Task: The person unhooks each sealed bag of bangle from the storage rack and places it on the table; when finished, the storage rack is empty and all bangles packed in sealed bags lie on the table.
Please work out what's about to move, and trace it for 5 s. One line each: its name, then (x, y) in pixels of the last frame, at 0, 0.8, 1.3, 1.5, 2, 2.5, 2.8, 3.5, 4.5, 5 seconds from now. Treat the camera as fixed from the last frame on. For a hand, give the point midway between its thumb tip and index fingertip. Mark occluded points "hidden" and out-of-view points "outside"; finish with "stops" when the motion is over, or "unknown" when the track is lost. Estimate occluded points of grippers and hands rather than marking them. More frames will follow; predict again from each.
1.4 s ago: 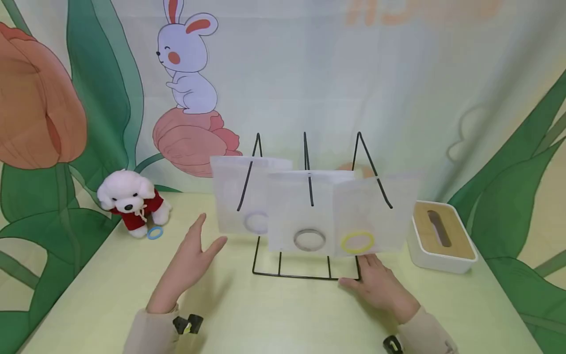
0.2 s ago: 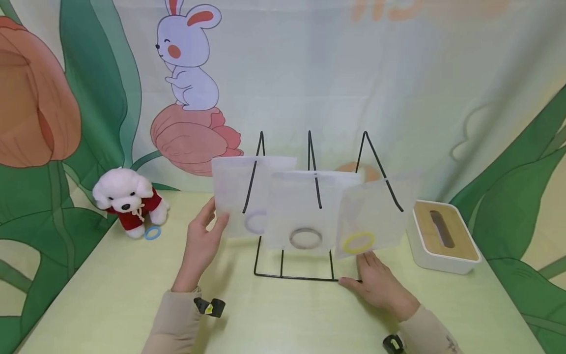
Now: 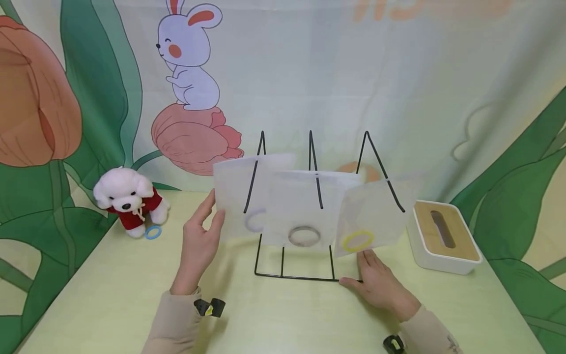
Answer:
sealed bag with purple bangle: (249, 199) (248, 201) (249, 203) (249, 204) (251, 205) (250, 204) (249, 204) (248, 205) (250, 210) (248, 216)
left hand: (226, 197) (227, 200) (229, 204) (231, 206) (235, 208) (237, 206) (237, 205) (241, 205) (233, 211) (224, 215)

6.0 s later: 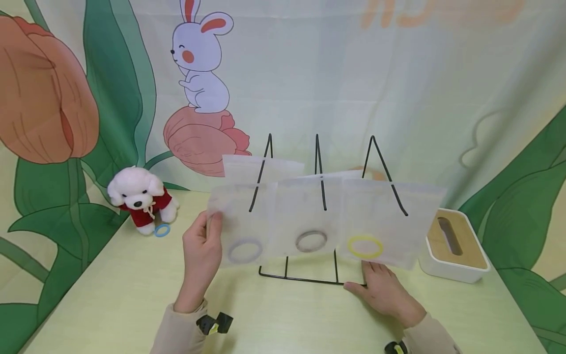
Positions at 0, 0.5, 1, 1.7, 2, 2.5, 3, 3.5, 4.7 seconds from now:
sealed bag with purple bangle: (246, 224) (240, 233) (240, 241) (239, 249) (240, 253) (238, 255) (229, 264) (180, 285) (144, 312)
left hand: (228, 215) (224, 219) (221, 221) (218, 224) (217, 226) (215, 226) (204, 236) (158, 253) (124, 276)

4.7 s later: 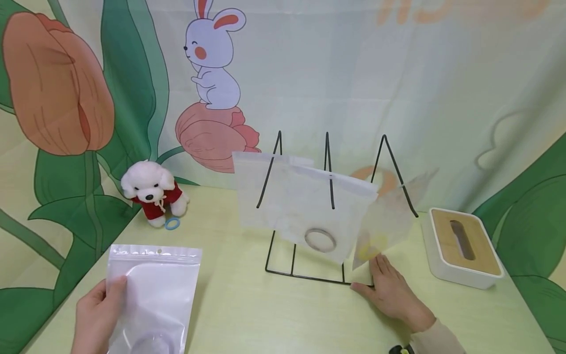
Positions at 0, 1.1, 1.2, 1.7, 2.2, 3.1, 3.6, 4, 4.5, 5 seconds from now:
sealed bag with purple bangle: (153, 303) (157, 308) (162, 309) (163, 313) (158, 313) (154, 314) stops
left hand: (134, 267) (143, 280) (145, 283) (157, 303) (154, 310) (148, 313) (154, 288) (185, 257) (215, 223) (225, 209)

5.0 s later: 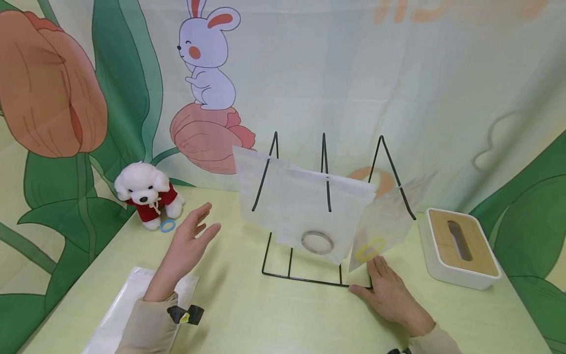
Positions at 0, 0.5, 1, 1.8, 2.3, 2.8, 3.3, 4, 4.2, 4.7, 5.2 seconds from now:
left hand: (221, 211) (230, 207) (235, 200) (238, 191) (243, 191) (247, 193) (243, 189) (242, 187) (243, 187) (246, 192) (248, 195)

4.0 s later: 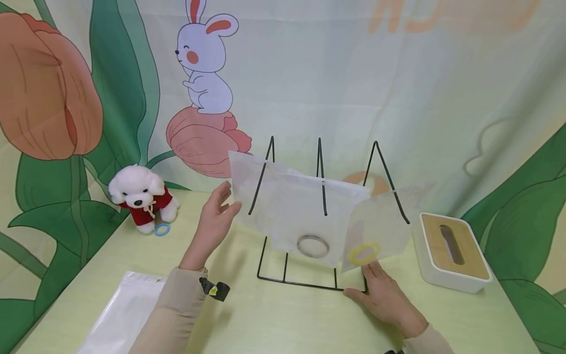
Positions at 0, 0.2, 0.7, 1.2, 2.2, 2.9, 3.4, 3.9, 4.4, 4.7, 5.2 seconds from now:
sealed bag with white bangle: (259, 198) (260, 198) (260, 200) (257, 201) (254, 211) (250, 217) (246, 222) (243, 225) (243, 228) (244, 230) (243, 236)
left hand: (238, 190) (239, 190) (242, 195) (244, 199) (239, 197) (235, 200) (231, 202) (229, 204) (227, 206) (226, 208) (223, 212)

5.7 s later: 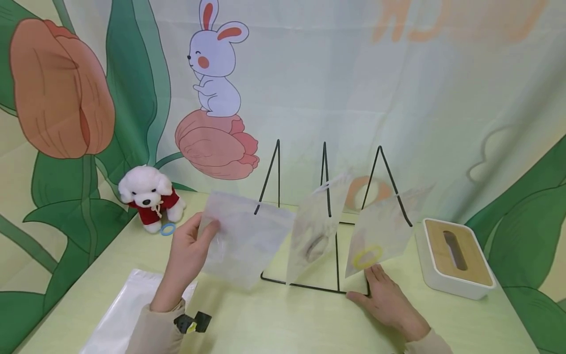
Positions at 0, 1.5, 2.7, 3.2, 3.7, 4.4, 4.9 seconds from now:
sealed bag with white bangle: (244, 240) (242, 252) (231, 281) (234, 299) (233, 303) (227, 311) (226, 314)
left hand: (225, 216) (221, 223) (213, 241) (217, 258) (218, 271) (219, 281) (212, 290)

